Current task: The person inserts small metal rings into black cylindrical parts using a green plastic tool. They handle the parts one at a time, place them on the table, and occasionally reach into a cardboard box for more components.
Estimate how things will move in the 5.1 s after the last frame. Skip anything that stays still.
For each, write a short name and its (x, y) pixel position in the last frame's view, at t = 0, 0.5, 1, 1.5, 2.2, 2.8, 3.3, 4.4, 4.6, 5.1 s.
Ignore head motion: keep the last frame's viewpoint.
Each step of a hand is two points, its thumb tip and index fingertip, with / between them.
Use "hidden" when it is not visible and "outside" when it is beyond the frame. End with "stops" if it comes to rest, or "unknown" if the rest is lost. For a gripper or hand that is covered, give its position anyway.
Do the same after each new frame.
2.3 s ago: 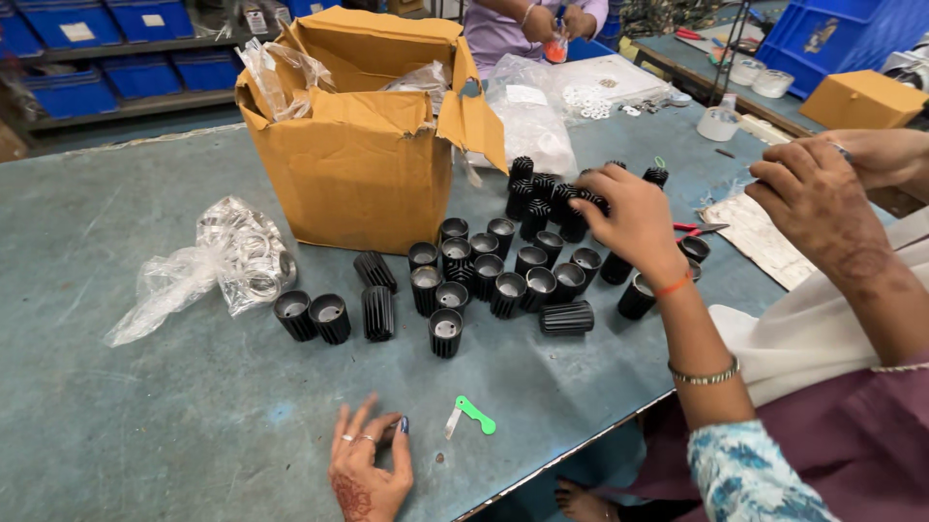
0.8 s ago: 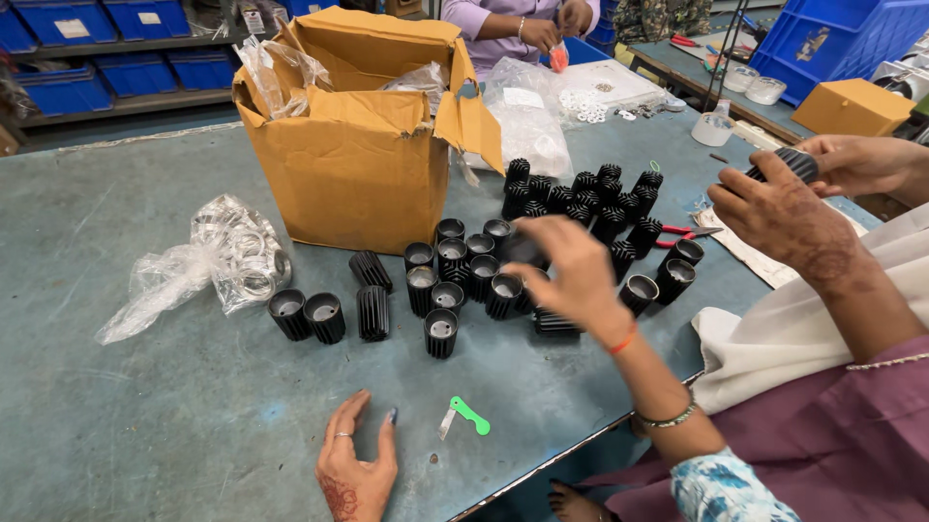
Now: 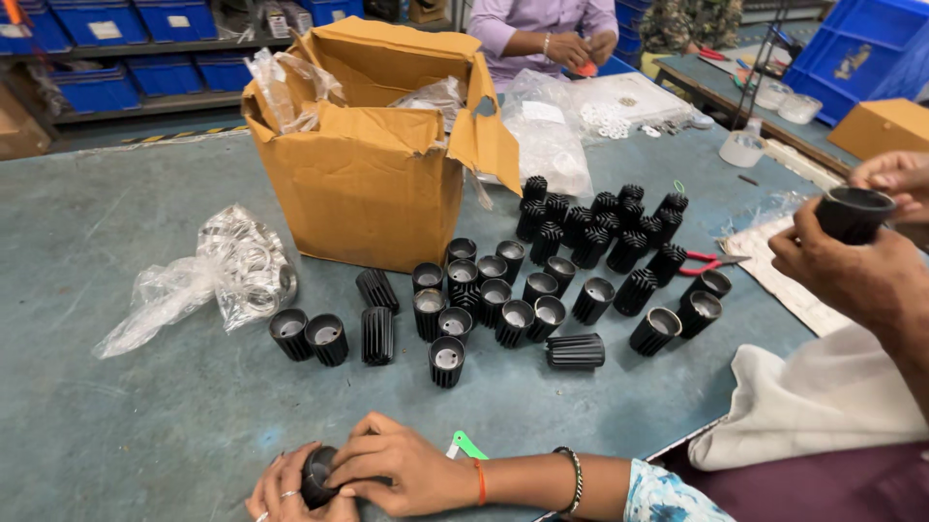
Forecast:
black ribbed cylindrical part: (322, 476) (352, 460) (335, 453) (355, 454) (347, 446) (349, 458) (359, 458) (354, 457) (358, 460) (341, 459)
left hand: (345, 477)/(316, 451) (360, 462)/(346, 434) (342, 467)/(325, 428) (351, 473)/(341, 428) (354, 464)/(327, 424) (346, 462)/(332, 434) (353, 454)/(337, 434) (346, 458)/(332, 436) (352, 459)/(337, 435) (354, 456)/(323, 438)
right hand: (354, 496)/(336, 483) (367, 488)/(368, 471) (366, 477)/(353, 446) (380, 468)/(380, 457) (376, 463)/(360, 441) (369, 491)/(353, 480) (373, 486)/(372, 469) (369, 485)/(359, 467) (374, 487)/(367, 472) (375, 488)/(367, 462)

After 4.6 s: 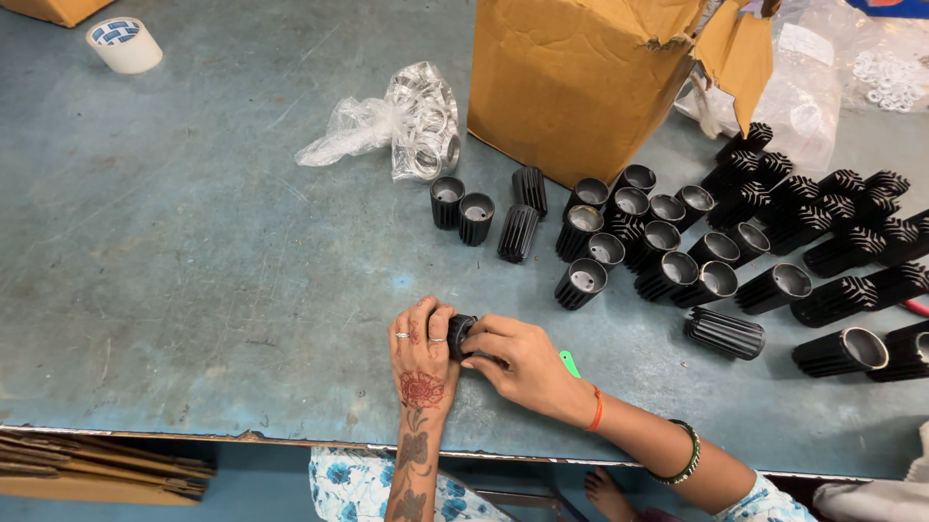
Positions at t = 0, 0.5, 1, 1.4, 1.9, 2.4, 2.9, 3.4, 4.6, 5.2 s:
black ribbed cylindrical part: (459, 336) (445, 329) (446, 330) (450, 325) (451, 321) (439, 315) (454, 325) (451, 317) (459, 323) (445, 317)
left hand: (452, 334)/(448, 308) (454, 332)/(436, 306) (451, 331)/(442, 302) (461, 342)/(447, 295) (472, 330)/(439, 290) (462, 328)/(426, 289) (467, 339)/(444, 298) (466, 329)/(438, 283) (464, 344)/(451, 291) (468, 326)/(433, 294)
right hand: (468, 365)/(466, 349) (469, 366)/(471, 341) (467, 357)/(453, 337) (479, 343)/(474, 329) (480, 321)/(484, 307) (483, 322)/(474, 295) (474, 341)/(475, 326) (485, 320)/(485, 309) (479, 346)/(478, 332) (489, 326)/(483, 311)

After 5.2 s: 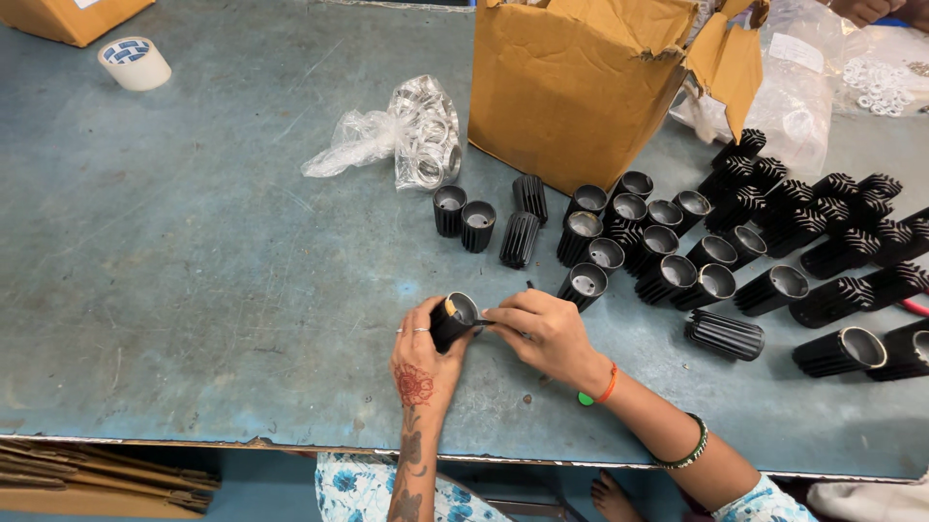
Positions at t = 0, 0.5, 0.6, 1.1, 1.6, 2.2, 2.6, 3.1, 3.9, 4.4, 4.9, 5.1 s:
black ribbed cylindrical part: (451, 320) (460, 332) (464, 333) (469, 330) (464, 330) (471, 332) (469, 331) (464, 334) (450, 338) (437, 336) (433, 336) (429, 338)
left hand: (474, 330)/(439, 298) (460, 340)/(451, 304) (460, 342)/(453, 306) (480, 346)/(462, 298) (491, 338)/(448, 298) (492, 342)/(464, 298) (490, 345)/(461, 297) (489, 340)/(460, 300) (460, 332)/(447, 306) (447, 330)/(435, 304) (443, 331)/(428, 304) (440, 331)/(423, 306)
right hand: (494, 329)/(489, 314) (487, 354)/(475, 329) (486, 356)/(474, 333) (492, 343)/(489, 331) (498, 327)/(496, 319) (491, 332)/(481, 310) (493, 334)/(491, 320) (493, 328)/(489, 315) (531, 234)/(530, 209) outside outside outside

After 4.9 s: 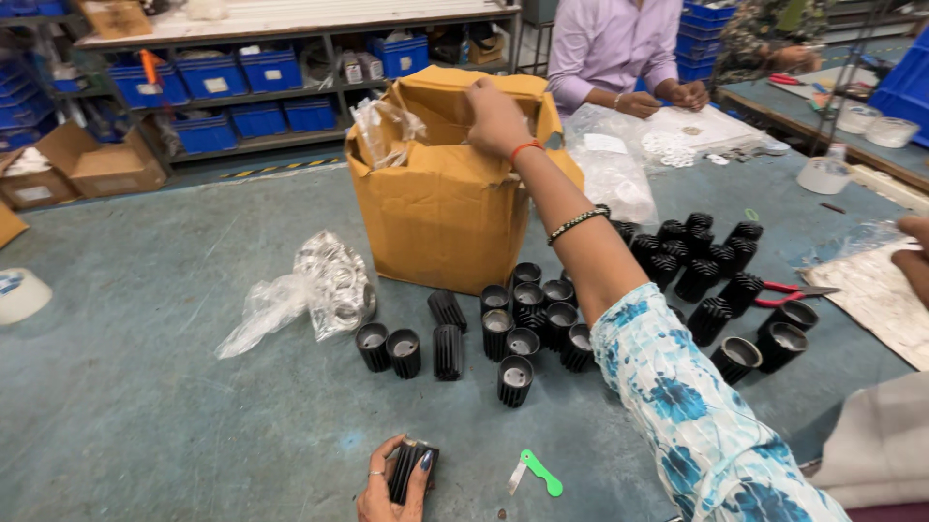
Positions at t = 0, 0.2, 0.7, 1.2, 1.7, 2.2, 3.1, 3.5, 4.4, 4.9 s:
black ribbed cylindrical part: (412, 471) (408, 475) (410, 471) (430, 481) (461, 465) (450, 462) (417, 467) (422, 492) (420, 467) (418, 470)
left hand: (421, 462)/(398, 439) (417, 462)/(391, 441) (425, 460)/(398, 437) (452, 478)/(418, 444) (479, 472)/(449, 426) (473, 468)/(440, 425) (424, 457)/(408, 429) (434, 487)/(413, 453) (432, 462)/(410, 435) (426, 462)/(412, 435)
right hand: (464, 131)/(464, 110) (461, 136)/(468, 124) (464, 115)/(463, 94) (462, 455)/(453, 437) (489, 453)/(477, 441) (478, 448)/(472, 442) (474, 427)/(475, 422) (453, 476)/(445, 451) (444, 437)/(440, 415) (446, 451)/(432, 417)

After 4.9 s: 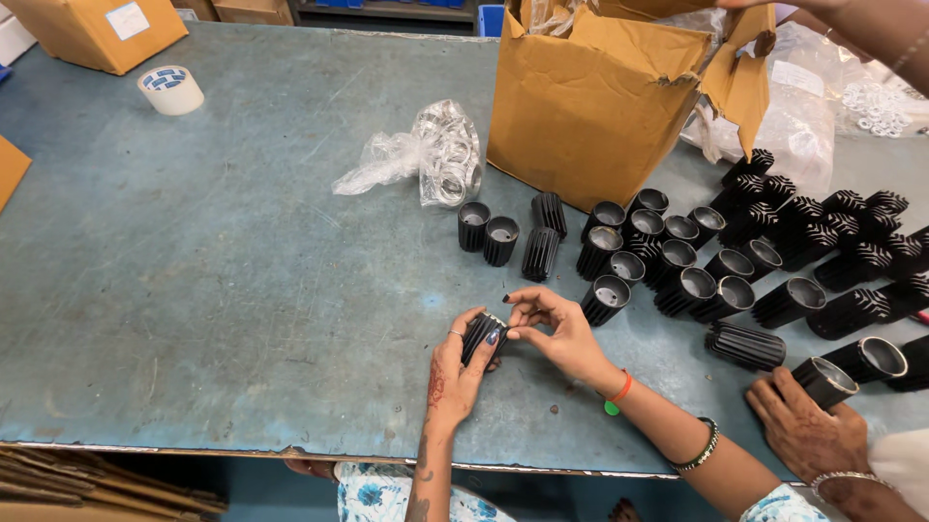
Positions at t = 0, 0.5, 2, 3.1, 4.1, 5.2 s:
black ribbed cylindrical part: (482, 339) (478, 339) (459, 340) (457, 337) (463, 336) (507, 349)
green plastic tool with blade: (610, 407) (610, 407) (610, 407) (610, 407) (610, 407) (566, 353)
left hand: (492, 334)/(483, 310) (483, 333)/(478, 310) (472, 336)/(456, 305) (474, 344)/(436, 295) (475, 342)/(444, 303) (494, 338)/(490, 329)
right hand: (512, 334)/(507, 300) (530, 310)/(527, 281) (661, 79)/(693, 54) (660, 74)/(728, 25) (614, 234)/(617, 199) (559, 332)/(542, 325)

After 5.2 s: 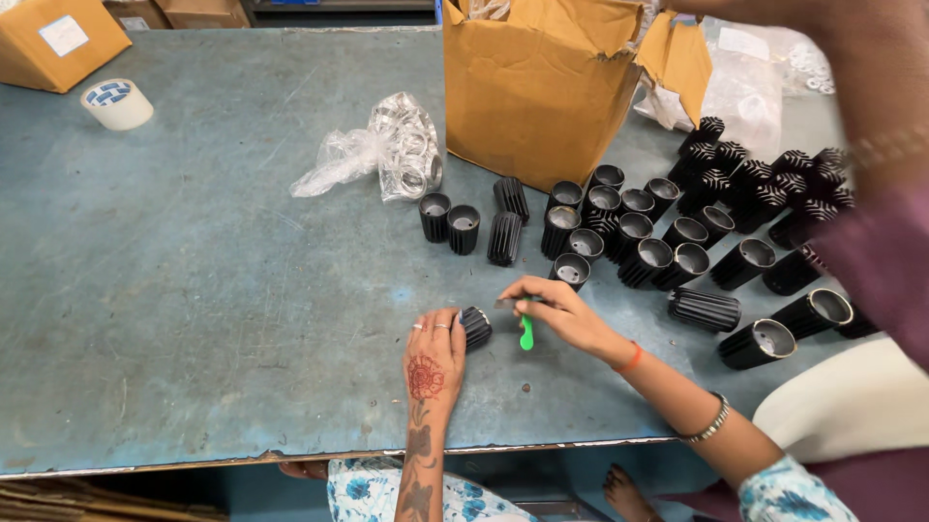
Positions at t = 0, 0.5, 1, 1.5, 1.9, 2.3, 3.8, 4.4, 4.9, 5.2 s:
green plastic tool with blade: (525, 328) (512, 304) (517, 297) (517, 298) (521, 301) (521, 300) (524, 302) (513, 299) (504, 297) (538, 292)
right hand: (517, 307)/(502, 303) (492, 295)/(491, 295) (494, 294)/(492, 292) (491, 298)/(490, 302) (497, 297)/(495, 293) (495, 294)/(494, 293) (499, 297)/(496, 291) (501, 314)/(498, 309) (511, 281)/(496, 270) (549, 335)/(540, 281)

